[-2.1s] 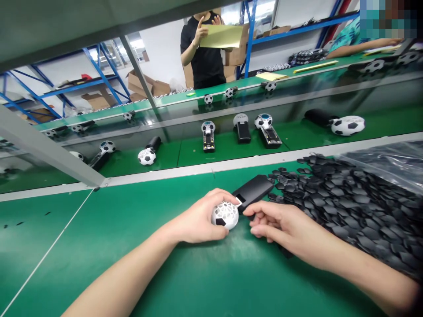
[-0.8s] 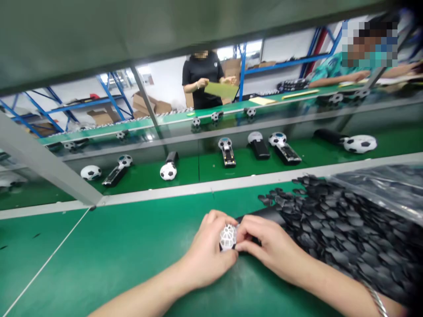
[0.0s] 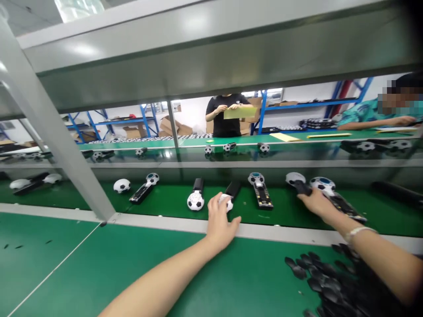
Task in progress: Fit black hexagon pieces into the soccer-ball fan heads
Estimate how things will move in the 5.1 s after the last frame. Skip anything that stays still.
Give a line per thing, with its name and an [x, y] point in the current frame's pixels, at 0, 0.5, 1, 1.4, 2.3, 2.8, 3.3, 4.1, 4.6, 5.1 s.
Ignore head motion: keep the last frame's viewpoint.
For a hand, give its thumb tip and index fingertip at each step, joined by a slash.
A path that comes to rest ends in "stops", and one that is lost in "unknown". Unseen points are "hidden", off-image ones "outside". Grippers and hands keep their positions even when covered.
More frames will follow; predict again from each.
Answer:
soccer-ball handheld fan: [229, 197] [411, 242] stops
soccer-ball handheld fan: [299, 183] [237, 260] [252, 302] [232, 294] [257, 311] [256, 308] outside [253, 310] stops
left hand: [238, 220]/[231, 199] [257, 249]/[256, 246] outside/[247, 277] outside/[231, 264] outside/[247, 271] outside/[259, 276] outside/[262, 283] [229, 301]/[267, 284] outside/[263, 279] outside/[264, 287]
right hand: [296, 189]/[299, 190] outside/[274, 311] outside outside outside outside outside/[281, 303] outside outside outside

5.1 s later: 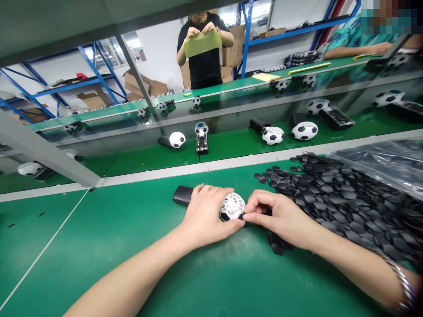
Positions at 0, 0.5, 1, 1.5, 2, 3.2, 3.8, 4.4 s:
black hexagon piece: [241, 217] [242, 222] [222, 215] [222, 221] [222, 221] hidden hidden hidden
black hexagon piece: hidden hidden [244, 211] [251, 209] [240, 223] [223, 216] [218, 217] hidden
black hexagon piece: hidden hidden hidden hidden hidden [266, 198] [253, 204] [236, 216]
left hand: [243, 224]/[237, 194] [243, 235]/[240, 196] [230, 224]/[239, 197] [233, 232]/[245, 204] [234, 234]/[247, 204] [220, 224]/[237, 200] [230, 226]/[242, 199] [239, 225]/[241, 199]
right hand: [245, 214]/[249, 219] [253, 217]/[254, 208] [248, 215]/[243, 212] [253, 209]/[248, 215] [248, 220]/[240, 227] [269, 199]/[256, 198] [253, 205]/[249, 209] [241, 213]/[238, 220]

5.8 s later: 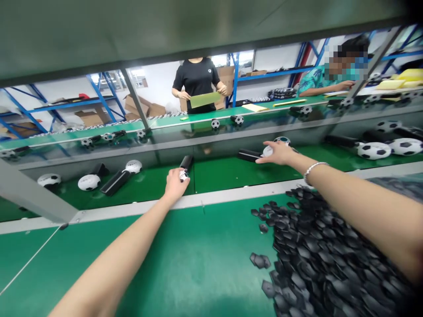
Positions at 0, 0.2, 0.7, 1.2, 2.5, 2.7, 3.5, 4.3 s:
soccer-ball handheld fan: [184, 171] [188, 168] [326, 166] stops
soccer-ball handheld fan: hidden [266, 152] [261, 245] [225, 267] [233, 284] [235, 284] [223, 277] [221, 282]
black hexagon piece: hidden hidden hidden [256, 255] [238, 266] [240, 271] [217, 263] [216, 264]
black hexagon piece: hidden hidden hidden hidden hidden hidden [252, 256] [237, 267]
left hand: [189, 177]/[187, 167] [196, 183]/[188, 167] [233, 242]/[235, 200] [215, 272]/[215, 221] [237, 272]/[236, 229] [236, 278]/[234, 231] [202, 253]/[233, 234] [245, 283]/[231, 232]

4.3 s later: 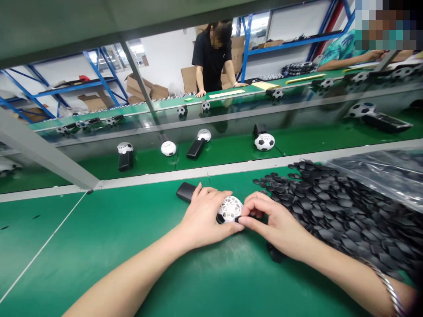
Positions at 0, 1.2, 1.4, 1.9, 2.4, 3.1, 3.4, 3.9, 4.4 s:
black hexagon piece: [238, 219] [233, 223] [233, 224] [240, 223] [245, 220] [237, 221] [236, 221] [227, 224] [218, 223]
left hand: [244, 230]/[233, 195] [241, 230]/[235, 194] [239, 229]/[235, 195] [238, 234]/[235, 195] [240, 235]/[236, 195] [241, 231]/[234, 196] [238, 228]/[234, 197] [230, 234]/[231, 197] [228, 236]/[240, 208]
right hand: [242, 218]/[245, 220] [242, 223]/[235, 222] [240, 225]/[231, 225] [247, 219]/[240, 224] [253, 220]/[244, 223] [239, 221]/[241, 224] [238, 219]/[242, 219] [261, 224]/[256, 222] [256, 214]/[251, 219]

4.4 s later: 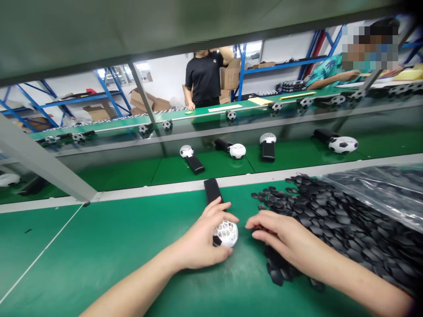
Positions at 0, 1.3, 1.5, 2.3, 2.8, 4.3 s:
soccer-ball handheld fan: [223, 225] [224, 223] [225, 223] [228, 222] [226, 222] [196, 156]
soccer-ball handheld fan: [233, 150] [233, 150] [233, 150] [233, 150] [233, 150] [299, 136]
black hexagon piece: [217, 240] [210, 234] hidden hidden hidden hidden
black hexagon piece: [253, 230] [225, 238] [224, 238] [217, 237] hidden hidden
black hexagon piece: hidden hidden [260, 223] [234, 232] [233, 234] hidden
left hand: [227, 254]/[239, 223] [222, 250]/[234, 224] [220, 249]/[235, 224] [226, 248]/[235, 219] [230, 240]/[234, 222] [197, 162]/[191, 157]
right hand: [255, 230]/[251, 236] [262, 221]/[259, 217] [263, 223]/[259, 223] [238, 231]/[235, 237] [234, 233]/[240, 234] [300, 135]/[303, 132]

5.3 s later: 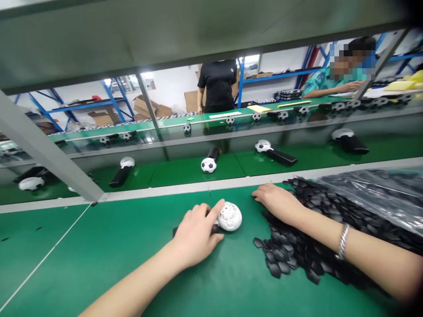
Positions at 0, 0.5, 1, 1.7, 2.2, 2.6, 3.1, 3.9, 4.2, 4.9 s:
black hexagon piece: hidden [246, 225] [248, 227] [237, 232] [236, 229] [236, 229] [238, 231] [226, 234] stops
black hexagon piece: hidden hidden hidden hidden hidden hidden hidden [250, 234] [241, 236] [240, 233]
left hand: [219, 236]/[222, 202] [228, 237]/[228, 204] [228, 240]/[229, 203] [237, 238]/[233, 202] [236, 235]/[234, 203] [236, 235]/[235, 204] [235, 235]/[234, 204] [214, 225]/[242, 212] [244, 247]/[238, 206] [243, 241]/[240, 210]
right hand: [258, 198]/[255, 202] [253, 225]/[243, 228] [251, 228]/[247, 230] [242, 231]/[242, 237] [239, 228]/[244, 221] [240, 229]/[237, 211] [248, 227]/[245, 218] [254, 234]/[248, 240] [250, 232]/[241, 239] [243, 230]/[241, 221]

